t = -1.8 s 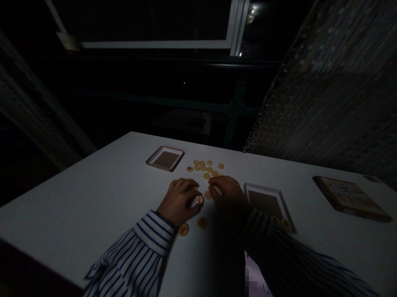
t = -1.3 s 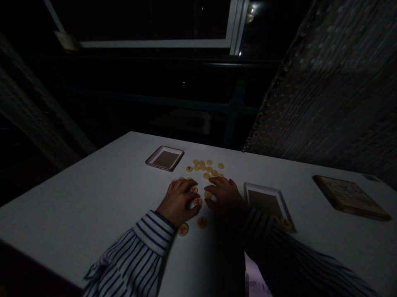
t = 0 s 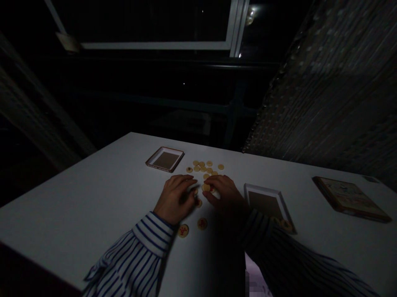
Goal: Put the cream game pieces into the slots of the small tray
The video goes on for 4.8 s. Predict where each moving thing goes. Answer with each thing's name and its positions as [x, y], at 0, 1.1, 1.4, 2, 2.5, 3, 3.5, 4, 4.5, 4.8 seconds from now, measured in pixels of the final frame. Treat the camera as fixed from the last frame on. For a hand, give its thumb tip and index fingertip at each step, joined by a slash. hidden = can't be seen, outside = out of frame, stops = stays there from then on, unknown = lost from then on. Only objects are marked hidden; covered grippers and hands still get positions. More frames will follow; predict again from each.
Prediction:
cream disc with black character: [207, 188] [201, 188] [201, 188] [198, 186] [198, 184] [202, 186] [236, 189] [257, 188] [254, 193] [254, 194]
left hand: [193, 193]/[198, 182] [197, 191]/[201, 185] [197, 192]/[200, 186] [194, 184]/[196, 181] [195, 185]/[195, 180] [199, 186]/[199, 180] [231, 189]/[228, 183] [253, 186]/[250, 183] [250, 191]/[248, 189] [249, 192]/[249, 190]
right hand: [206, 193]/[204, 184] [204, 190]/[202, 187] [205, 189]/[203, 188] [209, 184]/[206, 184] [209, 183]/[205, 185] [221, 175]/[215, 176] [245, 192]/[237, 184] [259, 188]/[252, 182] [256, 194]/[247, 188] [253, 199]/[245, 189]

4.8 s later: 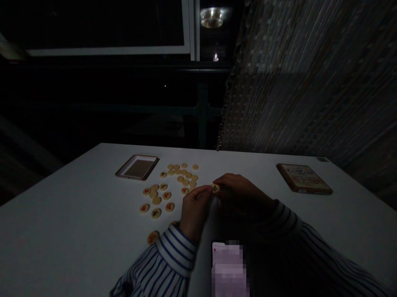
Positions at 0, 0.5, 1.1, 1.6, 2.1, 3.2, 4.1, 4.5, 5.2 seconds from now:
cream disc with black character: [216, 189] [217, 188] [225, 193] [223, 198] hidden hidden hidden [223, 201] [223, 201]
left hand: [213, 188]/[215, 186] [213, 189]/[215, 187] [214, 202]/[218, 197] [218, 205]/[223, 201] [219, 205]/[224, 200] [221, 204]/[224, 201] [208, 195]/[210, 189] [205, 190]/[206, 185] [176, 174]/[174, 170]
right hand: [217, 194]/[212, 186] [218, 195]/[213, 186] [226, 197]/[224, 195] [223, 197]/[227, 201] [224, 199]/[225, 202] [225, 203]/[224, 203] [229, 191]/[225, 190] [230, 189]/[223, 185] [232, 186]/[224, 182]

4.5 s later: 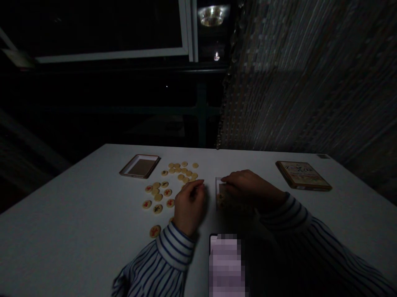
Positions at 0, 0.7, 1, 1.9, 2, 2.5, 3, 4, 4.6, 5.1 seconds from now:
cream disc with black character: [164, 185] [164, 185] [164, 185] [164, 185] [164, 185] [164, 184] [161, 179] [178, 180] [204, 181] [215, 182]
left hand: [203, 187]/[204, 182] [175, 171]/[173, 167] [162, 170]/[162, 168] [163, 185]/[166, 178] [164, 186]/[166, 178] [164, 185]/[166, 178] [162, 181]/[163, 172] [179, 183]/[174, 168] [205, 185]/[201, 170] [215, 185]/[212, 173]
right hand: [227, 186]/[221, 182] [229, 183]/[222, 179] [227, 181]/[220, 177] [177, 176]/[175, 176] [174, 176]/[172, 176] [172, 179]/[168, 181] [174, 177]/[171, 176] [199, 175]/[192, 174] [219, 179]/[212, 176] [221, 182]/[216, 179]

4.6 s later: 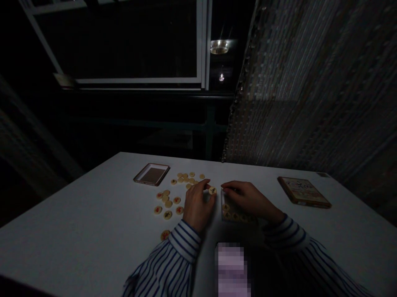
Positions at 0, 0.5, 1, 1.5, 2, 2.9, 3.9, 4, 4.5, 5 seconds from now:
cream disc with black character: [212, 191] [222, 191] [227, 194] [227, 195] [228, 196] [234, 204] hidden hidden hidden [233, 209]
left hand: [213, 194]/[210, 181] [222, 195]/[219, 184] [227, 198]/[222, 189] [227, 196]/[226, 194] [224, 196]/[226, 194] [223, 206]/[227, 198] [224, 207]/[227, 199] [223, 207]/[227, 199] [224, 207]/[227, 199] [220, 204]/[222, 196]
right hand: [226, 189]/[219, 186] [227, 192]/[222, 190] [229, 194]/[225, 194] [230, 195]/[223, 190] [228, 201]/[224, 194] [238, 207]/[236, 207] [236, 213]/[237, 211] [236, 212]/[237, 212] [235, 214]/[235, 214] [238, 195]/[234, 194]

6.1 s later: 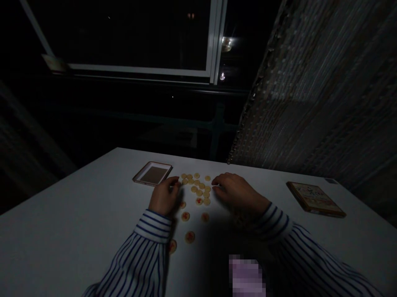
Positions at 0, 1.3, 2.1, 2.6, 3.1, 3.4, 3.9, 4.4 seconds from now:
cream disc with black character: hidden hidden [188, 183] [187, 186] [186, 191] [185, 193] stops
left hand: [180, 183]/[179, 178] [180, 187]/[183, 181] [188, 190]/[187, 181] [188, 189]/[188, 184] [187, 191]/[187, 187] [187, 194]/[187, 191] [187, 196]/[185, 196] [187, 194]/[185, 195]
right hand: [216, 188]/[212, 184] [190, 189]/[193, 191] [190, 183]/[187, 185] [190, 183]/[187, 186] [195, 179]/[192, 180] [197, 180]/[193, 180] [198, 183]/[195, 184] [199, 190]/[198, 189]

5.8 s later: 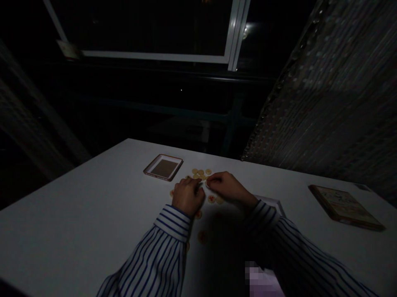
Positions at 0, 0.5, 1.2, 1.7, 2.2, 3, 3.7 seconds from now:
left hand: [202, 189]/[202, 180] [207, 187]/[204, 180] [206, 187]/[206, 181] [206, 184]/[204, 180] [197, 180]/[198, 177] [179, 171]/[180, 168] [165, 183]/[165, 180]
right hand: [209, 184]/[206, 184] [209, 182]/[204, 182] [207, 184]/[205, 183] [206, 183]/[201, 179] [206, 187]/[203, 182] [209, 190]/[207, 185] [195, 193]/[193, 190]

